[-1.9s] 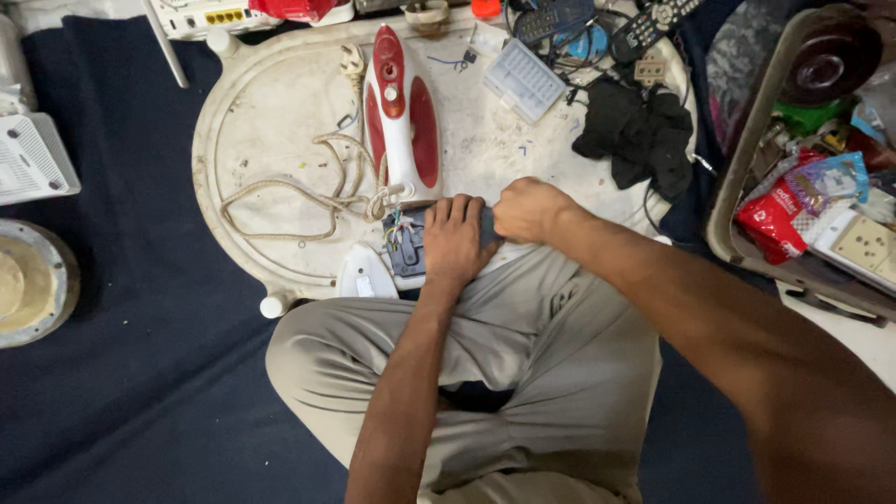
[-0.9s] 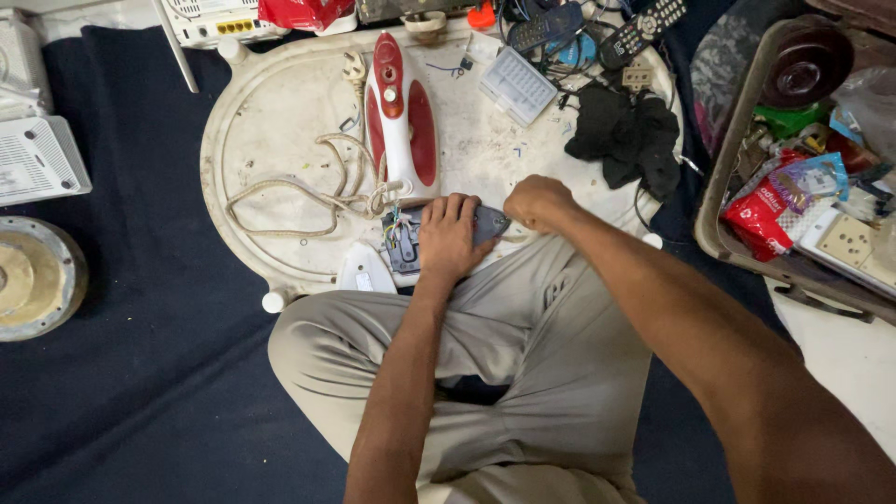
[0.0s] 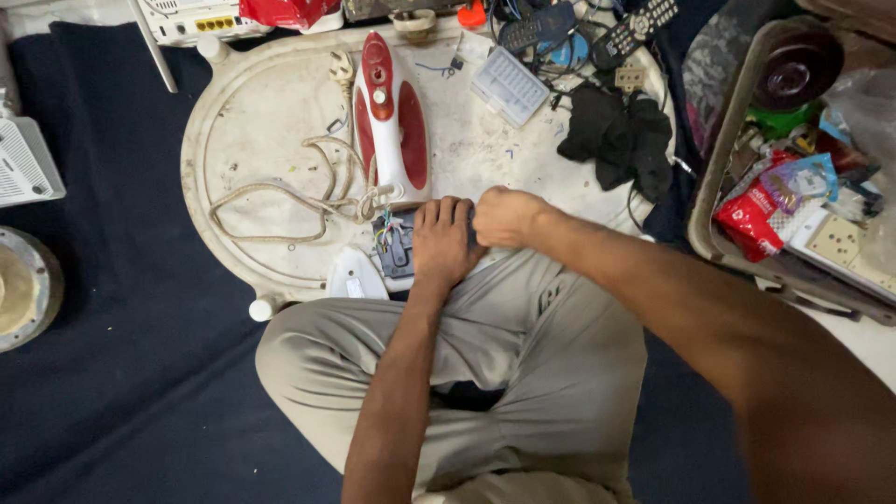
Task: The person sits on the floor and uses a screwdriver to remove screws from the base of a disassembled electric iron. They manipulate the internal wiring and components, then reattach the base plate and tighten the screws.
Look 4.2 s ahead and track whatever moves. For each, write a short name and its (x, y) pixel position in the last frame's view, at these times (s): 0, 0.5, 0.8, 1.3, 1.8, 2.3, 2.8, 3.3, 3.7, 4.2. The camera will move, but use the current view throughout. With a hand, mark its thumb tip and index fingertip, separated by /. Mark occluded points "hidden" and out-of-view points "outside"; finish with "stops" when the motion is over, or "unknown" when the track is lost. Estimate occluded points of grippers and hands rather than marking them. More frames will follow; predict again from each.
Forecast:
right hand: (497, 235)/(509, 231) (502, 217)/(519, 213) (501, 219)/(512, 227) (492, 218)/(491, 218) (479, 240)/(489, 232) (496, 217)/(498, 205) (502, 212)/(508, 204) (492, 227)/(500, 223) (502, 208)/(503, 206) (503, 217)/(514, 205)

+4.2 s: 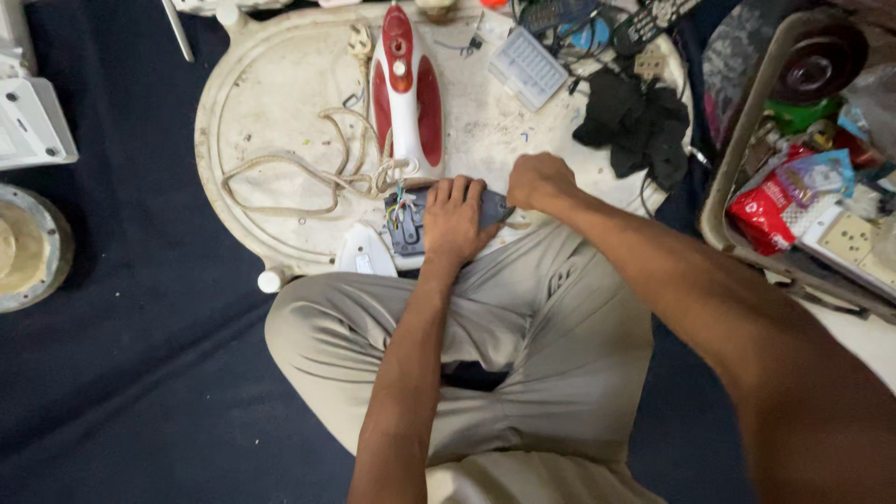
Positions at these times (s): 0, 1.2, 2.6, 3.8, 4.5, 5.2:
grey iron base plate: (440, 218) (441, 222) (421, 210) stops
left hand: (499, 228)/(482, 185) (508, 226)/(490, 167) (493, 223)/(481, 224) (502, 232)/(488, 230) (500, 207)/(492, 203) (487, 204)/(477, 196)
right hand: (513, 201)/(525, 190) (502, 199)/(512, 187) (499, 221)/(506, 222) (497, 224)/(506, 218) (499, 227)/(506, 217) (492, 229)/(492, 212)

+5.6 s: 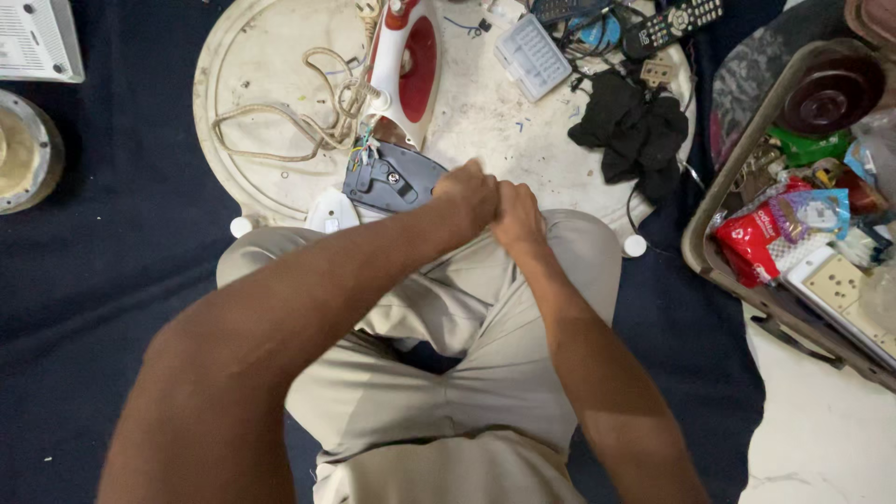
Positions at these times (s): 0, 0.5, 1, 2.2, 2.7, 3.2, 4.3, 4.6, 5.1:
left hand: (479, 216)/(484, 196) (477, 202)/(472, 193) (480, 198)/(476, 191) (470, 199)/(460, 192) (471, 205)/(467, 197) (471, 205)/(468, 201) (477, 198)/(474, 195) (470, 201)/(468, 195) (484, 201)/(480, 195)
right hand: (483, 195)/(492, 195) (466, 208)/(489, 201) (465, 210)/(489, 207) (462, 214)/(473, 202) (463, 209)/(475, 196) (475, 210)/(483, 204) (468, 216)/(487, 207) (465, 216)/(478, 195) (487, 209)/(492, 202)

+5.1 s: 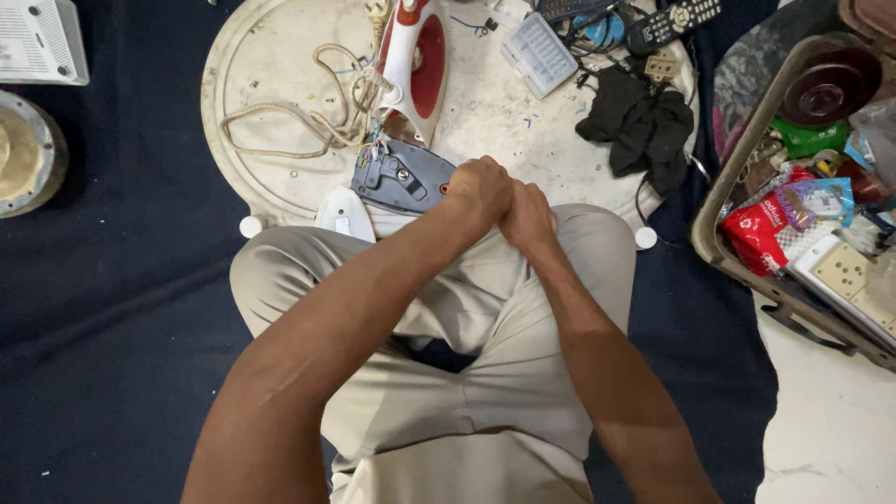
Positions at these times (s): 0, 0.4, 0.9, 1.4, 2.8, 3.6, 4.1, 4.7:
left hand: (493, 196)/(489, 191) (504, 197)/(503, 196) (495, 200)/(488, 199) (491, 205)/(481, 189) (458, 195)/(446, 196) (453, 202)/(440, 199) (454, 202)/(441, 196) (458, 199)/(445, 192)
right hand: (497, 204)/(501, 197) (495, 207)/(507, 202) (490, 213)/(500, 198) (494, 204)/(493, 190) (478, 204)/(484, 190) (477, 205)/(481, 195) (476, 204)/(481, 190) (499, 177)/(495, 169)

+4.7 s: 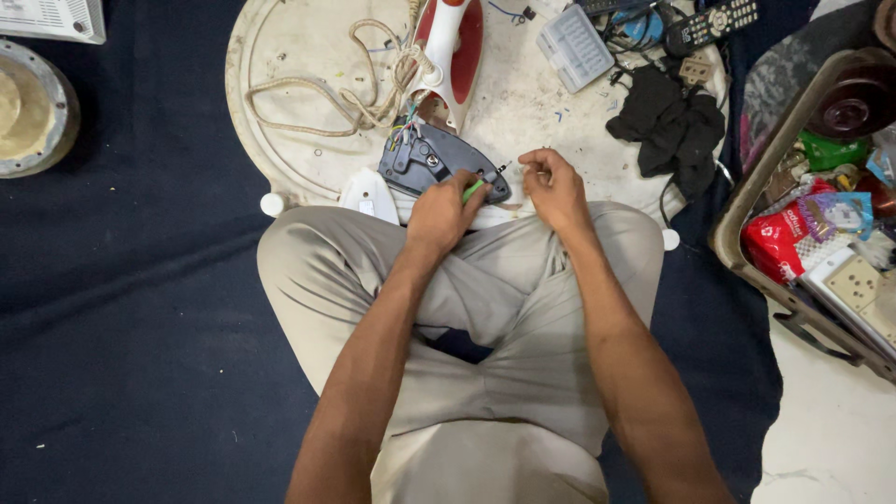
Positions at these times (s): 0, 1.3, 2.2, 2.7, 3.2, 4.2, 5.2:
green-handled screwdriver: (476, 188) (484, 188) (484, 187) (483, 185) (483, 185) (484, 168) (467, 168)
left hand: (488, 188)/(474, 181) (495, 189)/(479, 179) (495, 189)/(478, 182) (495, 188)/(476, 183) (491, 189)/(480, 177) (489, 182)/(475, 164) (482, 175)/(474, 160)
right hand: (528, 169)/(524, 161) (514, 172)/(518, 163) (517, 181)/(532, 163) (529, 171)/(538, 153) (508, 177)/(507, 157) (510, 174)/(510, 159) (503, 181)/(502, 153)

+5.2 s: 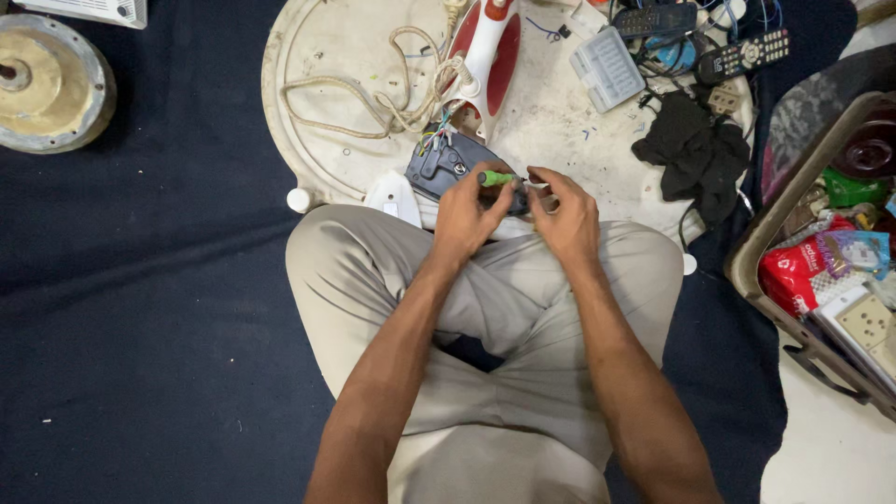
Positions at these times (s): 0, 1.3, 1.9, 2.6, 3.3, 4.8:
green-handled screwdriver: (497, 179) (492, 176) (489, 175) (472, 174) (469, 142) (461, 152)
grey iron base plate: (462, 171) (476, 166) (503, 165) stops
left hand: (512, 187)/(504, 172) (511, 183)/(498, 176) (507, 181)/(495, 167) (488, 177)/(477, 161) (468, 160)/(462, 131) (467, 161)/(450, 129)
right hand: (530, 194)/(532, 166) (524, 208)/(534, 161) (554, 197)/(561, 152) (533, 201)/(536, 165) (469, 180)/(470, 164) (464, 181)/(468, 165)

